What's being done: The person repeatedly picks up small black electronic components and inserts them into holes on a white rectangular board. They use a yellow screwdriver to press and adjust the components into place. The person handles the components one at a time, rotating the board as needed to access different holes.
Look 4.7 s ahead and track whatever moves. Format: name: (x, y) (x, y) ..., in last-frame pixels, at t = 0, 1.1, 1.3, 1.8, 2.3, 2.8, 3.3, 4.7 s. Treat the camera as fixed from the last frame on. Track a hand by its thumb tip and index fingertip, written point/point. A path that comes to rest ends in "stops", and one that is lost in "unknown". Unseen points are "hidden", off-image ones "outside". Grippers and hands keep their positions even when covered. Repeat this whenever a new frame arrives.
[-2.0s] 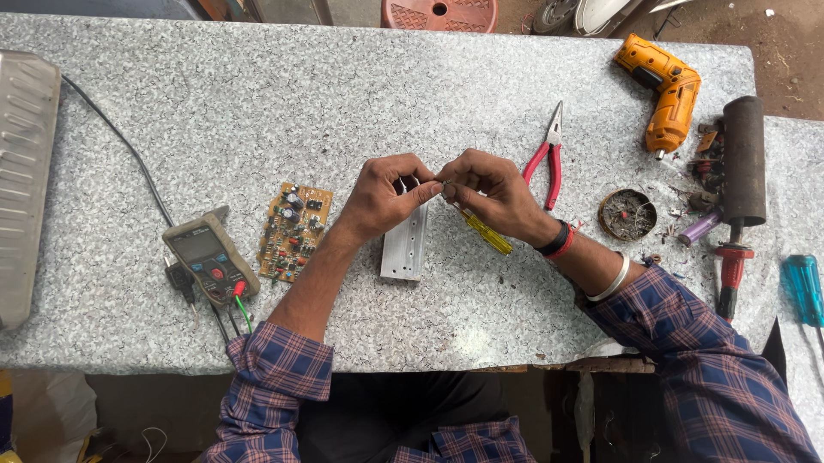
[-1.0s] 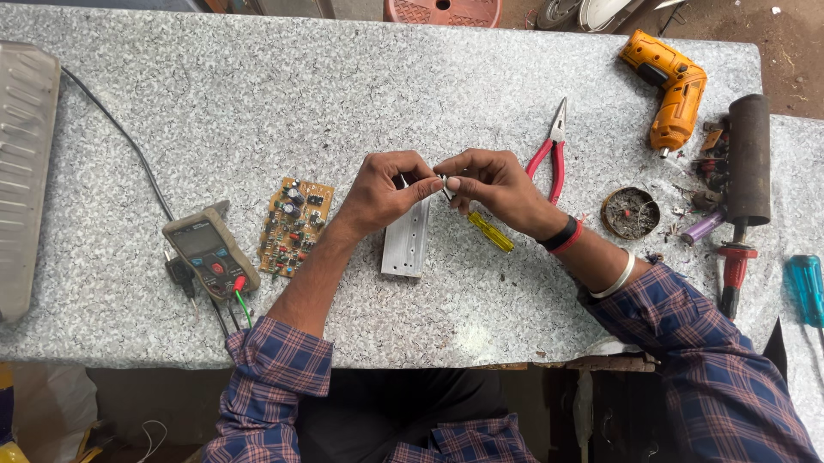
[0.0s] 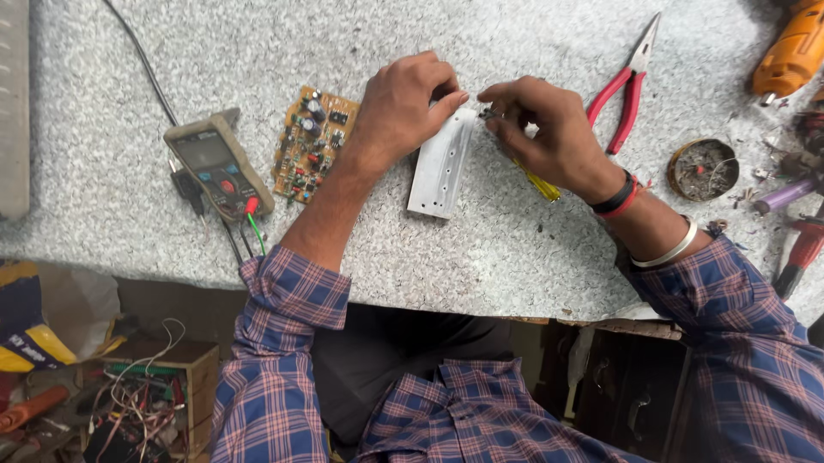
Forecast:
small black electronic component: (489, 113) hidden hidden (482, 110) (494, 98) (506, 87) (518, 75) (493, 125)
left hand: (466, 98)/(450, 95) (498, 86)/(480, 86) (492, 83)/(484, 84) (490, 82)/(493, 64) (480, 79)/(492, 38) (479, 82)/(485, 50) (470, 83)/(466, 64) (458, 105)/(449, 99)
right hand: (493, 123)/(488, 102) (459, 181)/(471, 181) (459, 180)/(478, 186) (483, 133)/(479, 132) (459, 170)/(456, 168) (476, 139)/(480, 139) (534, 69)/(518, 56) (486, 128)/(476, 117)

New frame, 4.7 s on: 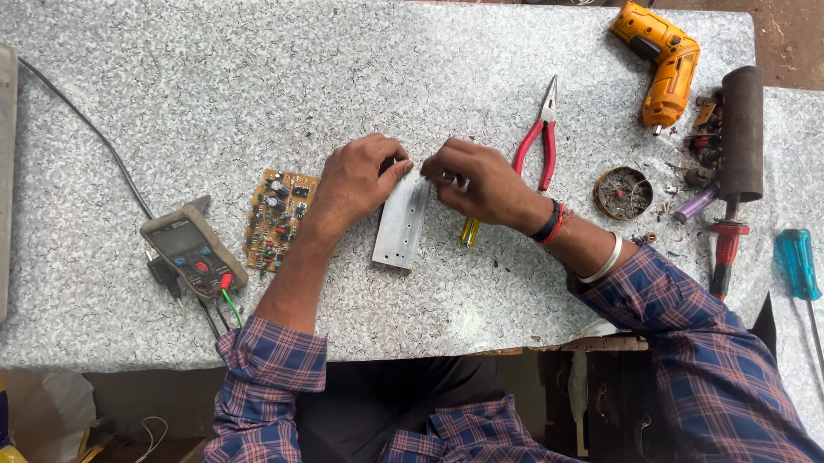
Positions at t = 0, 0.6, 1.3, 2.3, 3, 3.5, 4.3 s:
silver aluminium heat sink with holes: (403, 219) (403, 225) (379, 226) (416, 174) (418, 191) (416, 194) (412, 204)
small black electronic component: (444, 179) hidden hidden (456, 126) (425, 185) hidden hidden
left hand: (411, 166)/(403, 162) (416, 174)/(409, 170) (416, 172)/(411, 171) (427, 204)/(407, 122) (430, 210)/(408, 140) (432, 213)/(409, 143) (424, 221)/(408, 153)
right hand: (439, 182)/(429, 174) (422, 191)/(431, 183) (413, 234)/(413, 222) (453, 135)/(451, 121) (432, 185)/(435, 177) (432, 189)/(433, 181) (428, 190)/(430, 182)

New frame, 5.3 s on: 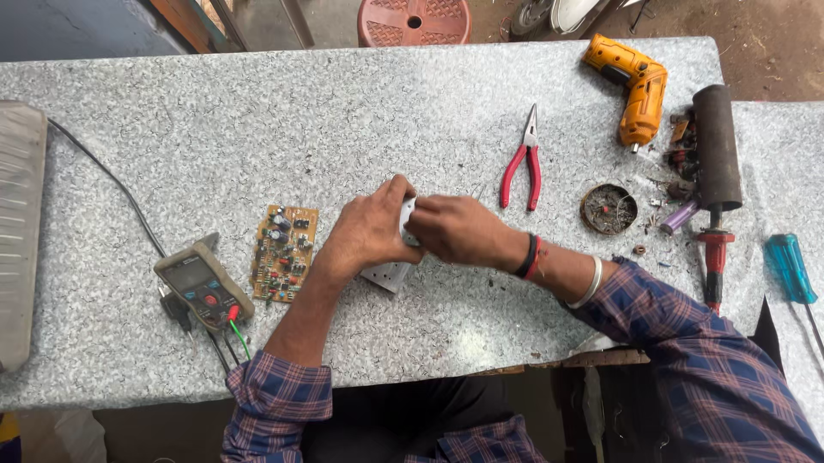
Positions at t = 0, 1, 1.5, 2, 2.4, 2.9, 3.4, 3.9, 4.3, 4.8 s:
silver aluminium heat sink with holes: (404, 242) (406, 262) (409, 260) (412, 264) (414, 268) (413, 268) (414, 265) stops
left hand: (414, 259)/(405, 196) (416, 215)/(407, 205) (405, 216)/(403, 207) (397, 221)/(407, 217) stops
right hand: (418, 229)/(421, 220) (419, 216)/(424, 208) (415, 230)/(415, 219) (417, 231)/(412, 217) (415, 238)/(411, 226) (414, 255)/(418, 248) (414, 243)/(422, 237) (412, 253)/(425, 248) (415, 269)/(425, 262) (418, 235)/(423, 226)

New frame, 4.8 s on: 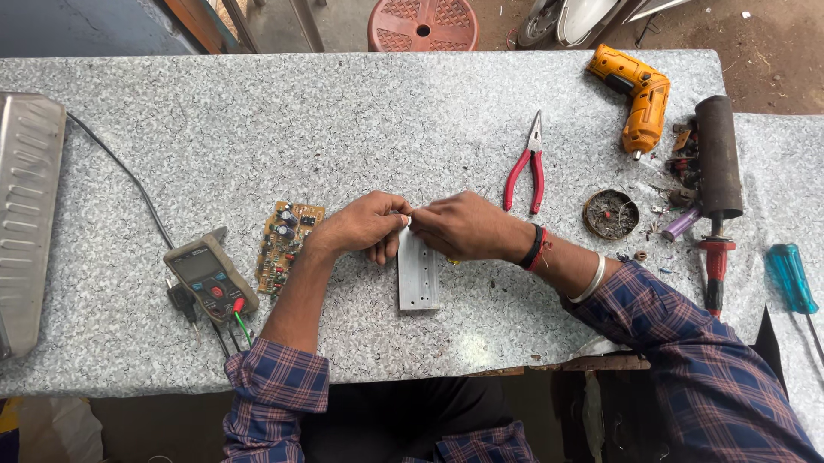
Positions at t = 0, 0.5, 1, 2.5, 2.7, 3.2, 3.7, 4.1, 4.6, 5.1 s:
silver aluminium heat sink with holes: (417, 264) (418, 264) (415, 267) (415, 240) (407, 240) (409, 236) (411, 226) (411, 226) (412, 235) (408, 228)
small black electronic component: hidden hidden hidden hidden hidden (430, 190) (420, 194) (418, 199) (420, 212) hidden
left hand: (401, 218)/(408, 226) (401, 218)/(410, 221) (402, 219)/(410, 223) (429, 210)/(406, 207) (424, 210)/(399, 200) (420, 205)/(398, 192) (411, 199)/(396, 182) stops
right hand: (422, 238)/(427, 229) (420, 233)/(426, 224) (417, 250)/(422, 244) (407, 302)/(412, 286) (408, 259)/(406, 248) (436, 194)/(443, 174) (440, 204)/(428, 202) (435, 213)/(425, 203) (423, 222)/(414, 210) (408, 278)/(403, 268)

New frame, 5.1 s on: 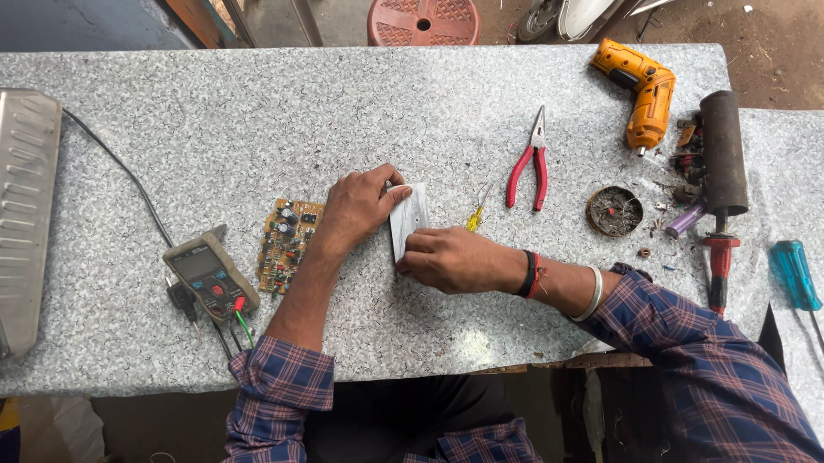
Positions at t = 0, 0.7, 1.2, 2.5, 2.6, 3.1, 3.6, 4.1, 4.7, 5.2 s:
silver aluminium heat sink with holes: (409, 225) (406, 228) (409, 238) stops
left hand: (412, 188)/(398, 185) (408, 190)/(397, 189) (409, 199)/(400, 197) stops
right hand: (409, 275)/(404, 265) (416, 269)/(417, 260) (414, 249)/(420, 242) (416, 250)/(420, 240) (418, 245)/(420, 235) (416, 252)/(426, 245) (423, 244)/(421, 233) (424, 235)/(425, 222) (422, 231)/(425, 222) (415, 244)/(425, 238)

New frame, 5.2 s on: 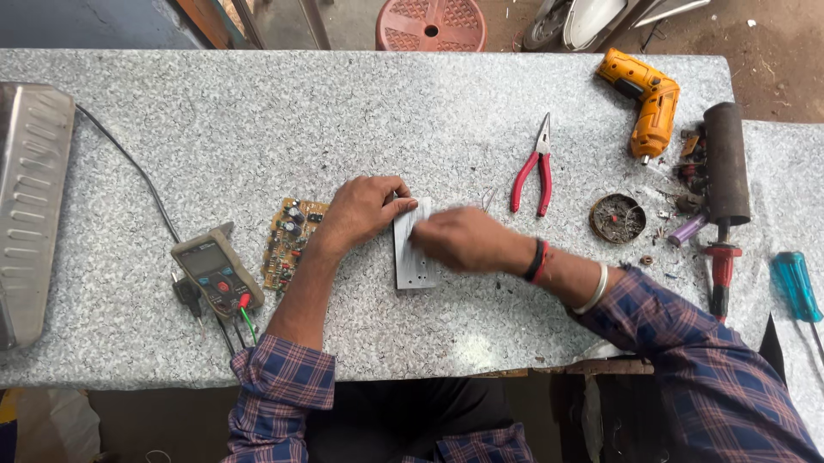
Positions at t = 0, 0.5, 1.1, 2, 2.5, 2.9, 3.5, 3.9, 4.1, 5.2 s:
small black electronic component: hidden hidden (425, 209) hidden hidden hidden (425, 220) hidden hidden (422, 225)
right hand: (418, 248)/(428, 241) (412, 263)/(420, 259) (426, 224)/(430, 220) (421, 241)/(429, 234) (418, 267)/(429, 260) (419, 262)/(429, 254) (422, 236)/(431, 229) stops

